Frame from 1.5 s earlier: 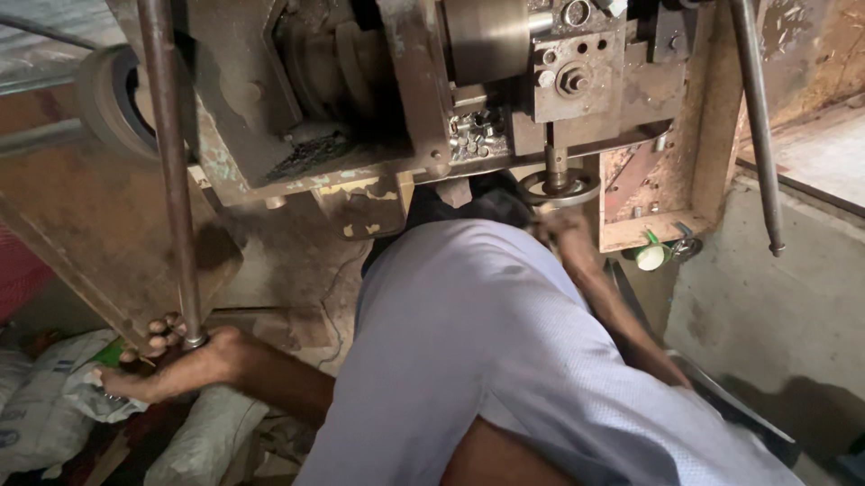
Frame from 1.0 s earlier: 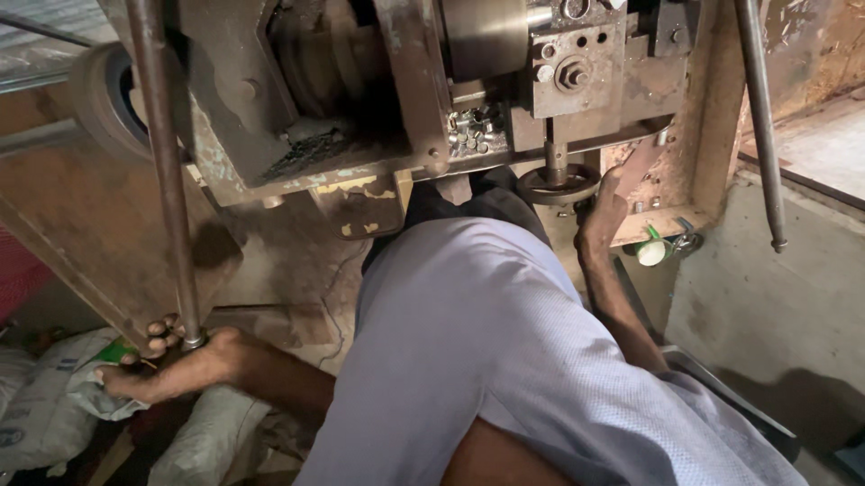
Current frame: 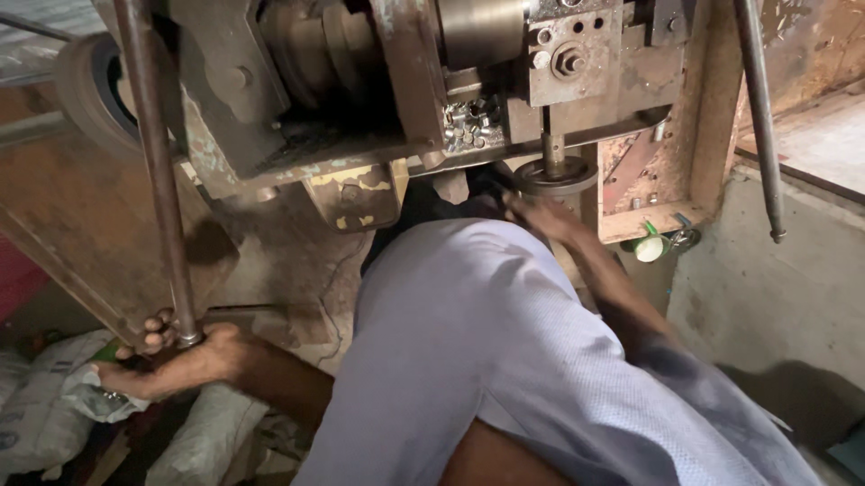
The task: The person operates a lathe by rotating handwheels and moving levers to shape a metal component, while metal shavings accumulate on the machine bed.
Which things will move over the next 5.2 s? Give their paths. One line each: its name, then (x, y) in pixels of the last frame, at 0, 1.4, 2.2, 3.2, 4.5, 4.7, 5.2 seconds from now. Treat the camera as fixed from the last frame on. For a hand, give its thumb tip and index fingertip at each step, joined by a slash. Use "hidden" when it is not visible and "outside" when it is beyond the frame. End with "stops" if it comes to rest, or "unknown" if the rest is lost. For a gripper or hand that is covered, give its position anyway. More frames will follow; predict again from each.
long steel lever: (158, 169) (166, 173) (179, 172) (172, 168) (165, 175) (161, 176) (173, 174)
left hand: (132, 380)/(122, 358) (95, 377)/(136, 349) (223, 326)/(107, 364) (109, 378)/(121, 344) (212, 341)/(101, 367) (220, 340)/(110, 370) (162, 360)/(109, 364)
right hand: (529, 211)/(516, 203) (617, 165)/(581, 170) (580, 181)/(576, 174) (534, 202)/(531, 182) (541, 183)/(537, 178) (566, 204)/(555, 210) (540, 212)/(525, 202)

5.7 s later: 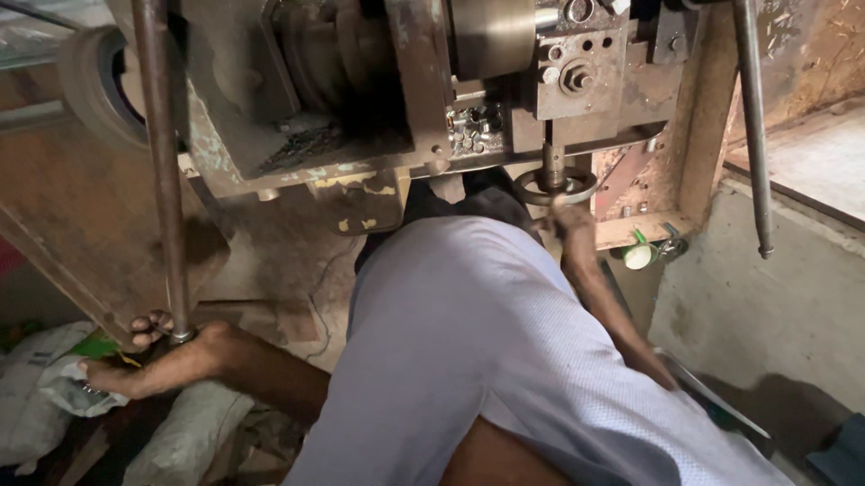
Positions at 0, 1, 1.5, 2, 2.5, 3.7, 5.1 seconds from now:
left hand: (94, 380)/(92, 344) (89, 373)/(127, 343) (116, 381)/(96, 345) (111, 377)/(88, 354) (86, 377)/(126, 347) (92, 383)/(98, 338) (86, 378)/(128, 354)
right hand: (553, 199)/(540, 205) (522, 187)/(528, 195) (519, 200)/(521, 214) (576, 204)/(569, 206) (603, 180)/(572, 178) (534, 209)/(529, 219) (617, 179)/(579, 189)

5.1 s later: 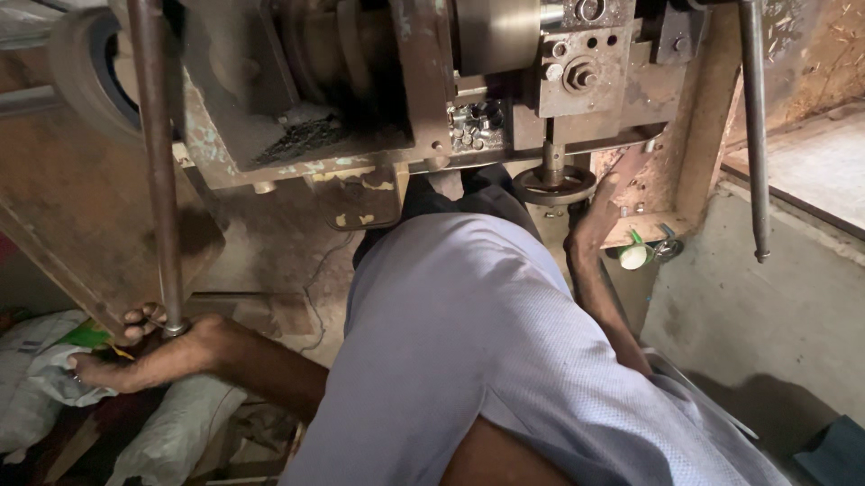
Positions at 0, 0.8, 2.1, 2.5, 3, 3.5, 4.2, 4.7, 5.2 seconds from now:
long steel lever: (161, 165) (171, 172) (164, 165) (161, 164) (168, 163) (175, 166) (157, 150) stops
left hand: (75, 370)/(119, 345) (86, 370)/(118, 331) (78, 372)/(114, 346) (84, 374)/(101, 340) (208, 324)/(96, 345) (201, 336)/(110, 362) (69, 371)/(105, 336) (69, 368)/(111, 336) (71, 372)/(117, 333)
right hand: (615, 176)/(577, 186) (574, 192)/(569, 186) (599, 183)/(569, 178) (615, 179)/(576, 191) (523, 187)/(529, 196) (533, 188)/(532, 180) (535, 205)/(529, 203) (608, 172)/(578, 184) (564, 184)/(550, 207)

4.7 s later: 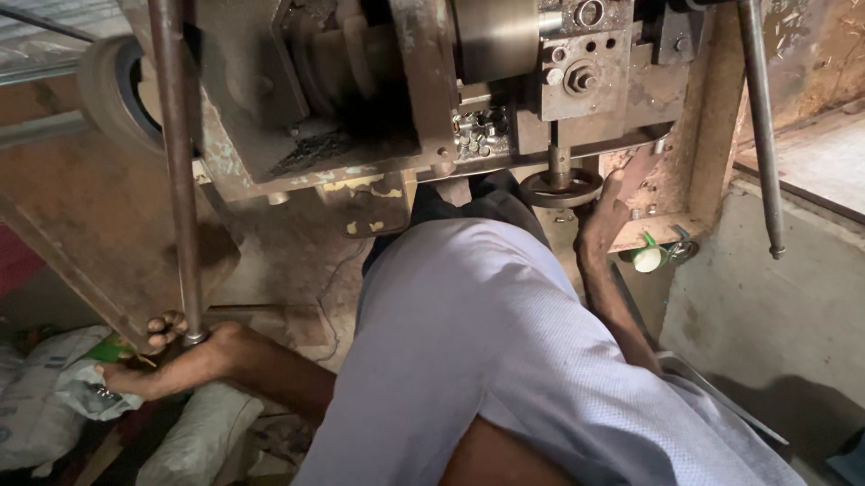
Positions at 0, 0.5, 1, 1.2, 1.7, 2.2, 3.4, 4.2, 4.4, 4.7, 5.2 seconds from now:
long steel lever: (180, 169) (178, 163) (176, 158) (190, 164) (169, 153) (174, 152) (181, 150) (179, 155) (186, 156) (184, 163) (193, 166)
left hand: (96, 376)/(135, 346) (98, 380)/(141, 342) (229, 337)/(110, 370) (221, 326)/(140, 368) (93, 374)/(130, 341) (98, 366)/(134, 342) (105, 364)/(132, 337) (92, 369)/(118, 341) (87, 369)/(116, 341) (96, 374)/(116, 342) (108, 372)/(119, 334)
right hand: (615, 176)/(586, 189) (572, 189)/(558, 212) (536, 213)/(533, 211) (549, 197)/(540, 184) (564, 183)/(559, 180) (615, 175)/(581, 178) (522, 212)/(521, 213) (528, 210)/(531, 208) (595, 181)/(568, 189) (617, 175)/(578, 180) (602, 176)/(575, 206)

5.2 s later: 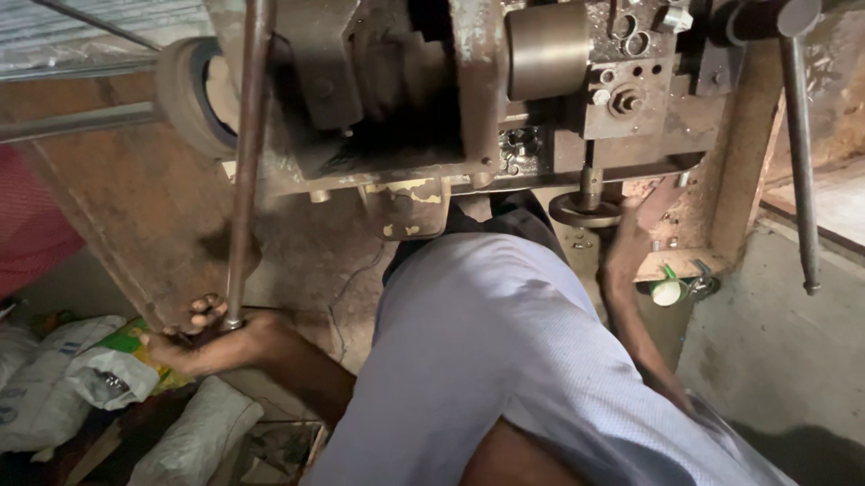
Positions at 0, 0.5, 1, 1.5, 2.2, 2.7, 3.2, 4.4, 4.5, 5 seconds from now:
long steel lever: (247, 162) (244, 165) (248, 162) (233, 154) (229, 153) (231, 153) (233, 158) (227, 158) stops
left hand: (150, 350)/(163, 315) (149, 350)/(155, 319) (149, 356)/(167, 323) (135, 352)/(171, 329) (140, 354)/(180, 332) (137, 349)/(173, 329) (161, 355)/(182, 326) (139, 355)/(167, 331) (136, 353)/(171, 334) (138, 354)/(160, 326)
right hand: (634, 201)/(604, 229) (593, 232)/(572, 238) (548, 228)/(559, 222) (582, 218)/(570, 237) (655, 200)/(615, 227) (565, 220)/(565, 208) (580, 221)/(570, 205) (642, 205)/(609, 227) (645, 206)/(611, 234) (554, 215)/(553, 218)

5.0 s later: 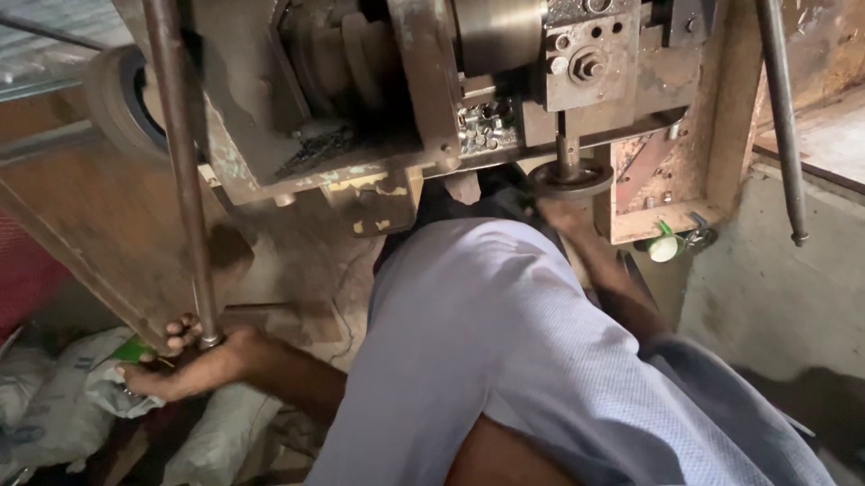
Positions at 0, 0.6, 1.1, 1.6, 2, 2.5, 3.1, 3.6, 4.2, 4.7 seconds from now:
left hand: (126, 377)/(144, 347) (143, 377)/(162, 345) (111, 381)/(152, 354) (117, 377)/(155, 354) (121, 376)/(151, 352) (112, 382)/(135, 353) (233, 340)/(128, 383) (118, 383)/(153, 355) (121, 383)/(151, 356) (234, 340)/(127, 371)
right hand: (540, 185)/(540, 189) (563, 185)/(560, 177) (538, 196)/(536, 210) (629, 169)/(593, 194) (621, 171)/(587, 179) (576, 203)/(567, 210) (562, 199)/(556, 199) (606, 174)/(576, 180) (625, 167)/(589, 198) (583, 204)/(568, 210)

